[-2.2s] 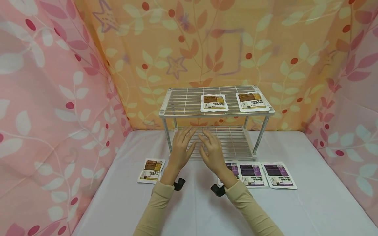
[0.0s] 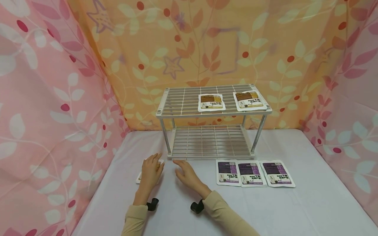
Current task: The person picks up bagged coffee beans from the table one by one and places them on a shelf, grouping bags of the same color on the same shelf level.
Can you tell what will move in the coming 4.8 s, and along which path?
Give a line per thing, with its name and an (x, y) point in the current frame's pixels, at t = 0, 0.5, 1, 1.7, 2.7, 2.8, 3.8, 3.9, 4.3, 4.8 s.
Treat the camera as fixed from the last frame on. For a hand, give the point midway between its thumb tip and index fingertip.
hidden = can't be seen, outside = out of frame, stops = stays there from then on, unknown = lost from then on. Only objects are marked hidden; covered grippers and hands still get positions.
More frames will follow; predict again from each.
yellow-brown coffee bag: (150, 171) (150, 171) (151, 171) (152, 171) (156, 169) (156, 169) (163, 165) (164, 164) (166, 162) (169, 158)
left hand: (161, 160) (153, 165) (146, 169) (144, 171) (149, 173) (150, 174) (157, 172) (158, 171) (160, 170) (163, 167)
right hand: (173, 167) (168, 172) (161, 178) (157, 178) (161, 178) (161, 177) (169, 173) (170, 173) (172, 171) (175, 167)

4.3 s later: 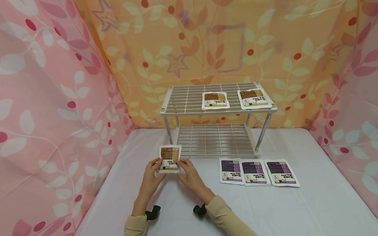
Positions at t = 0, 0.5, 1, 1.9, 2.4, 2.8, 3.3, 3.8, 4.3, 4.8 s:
yellow-brown coffee bag: (169, 159) (173, 155) (175, 151) (178, 142) (179, 135) (179, 129) (180, 123) (180, 117) (180, 112) (180, 106)
left hand: (163, 167) (166, 164) (168, 161) (172, 153) (173, 147) (173, 142) (173, 136) (174, 130) (174, 123) (175, 116)
right hand: (175, 168) (179, 165) (181, 162) (185, 153) (186, 147) (186, 142) (187, 135) (187, 129) (187, 122) (187, 115)

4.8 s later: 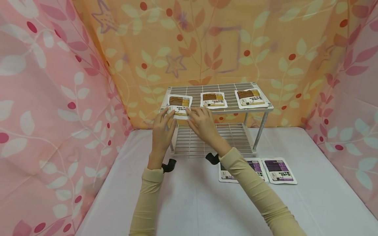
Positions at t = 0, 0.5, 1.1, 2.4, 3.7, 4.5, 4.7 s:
left hand: (174, 116) (175, 111) (175, 107) (176, 106) (190, 129) (206, 147) (209, 152)
right hand: (185, 115) (186, 111) (185, 106) (189, 106) (211, 126) (233, 146) (237, 150)

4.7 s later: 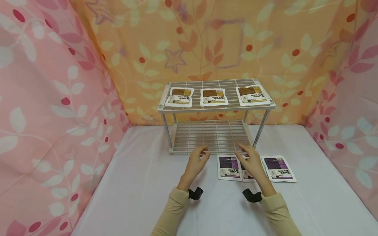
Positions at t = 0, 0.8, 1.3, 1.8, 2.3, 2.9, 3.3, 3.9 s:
purple coffee bag: (229, 167) (229, 167) (229, 167) (228, 167) (228, 167) (227, 166) (226, 164) (221, 160)
left hand: (209, 150) (217, 163) (219, 167) (220, 168) (220, 170) (219, 170) (218, 168) (211, 164)
right hand: (237, 149) (242, 163) (240, 165) (238, 167) (237, 170) (236, 169) (236, 166) (230, 163)

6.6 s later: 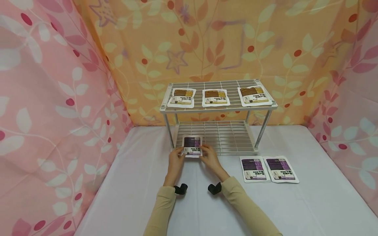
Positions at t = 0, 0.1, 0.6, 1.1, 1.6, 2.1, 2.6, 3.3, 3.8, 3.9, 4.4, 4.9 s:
left hand: (184, 151) (183, 151) (181, 149) (181, 149) (183, 148) (185, 148) (191, 149) (207, 152) (218, 157) (220, 158) (232, 165) (241, 171)
right hand: (199, 152) (198, 152) (195, 149) (193, 148) (192, 147) (197, 147) (204, 149) (215, 152) (225, 155) (227, 155) (239, 157) (248, 160)

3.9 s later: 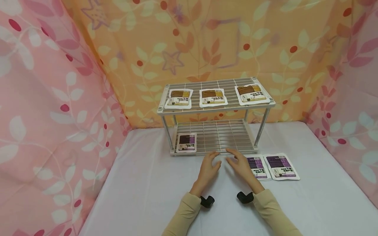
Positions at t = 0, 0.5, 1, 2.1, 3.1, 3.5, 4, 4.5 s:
purple coffee bag: (255, 167) (255, 167) (255, 167) (253, 167) (249, 167) (245, 166) (237, 161) (231, 159)
left hand: (220, 158) (232, 164) (241, 170) (246, 172) (241, 171) (236, 170) (230, 167) (223, 164)
right hand: (227, 155) (239, 156) (248, 159) (264, 165) (259, 170) (253, 168) (246, 165) (239, 163)

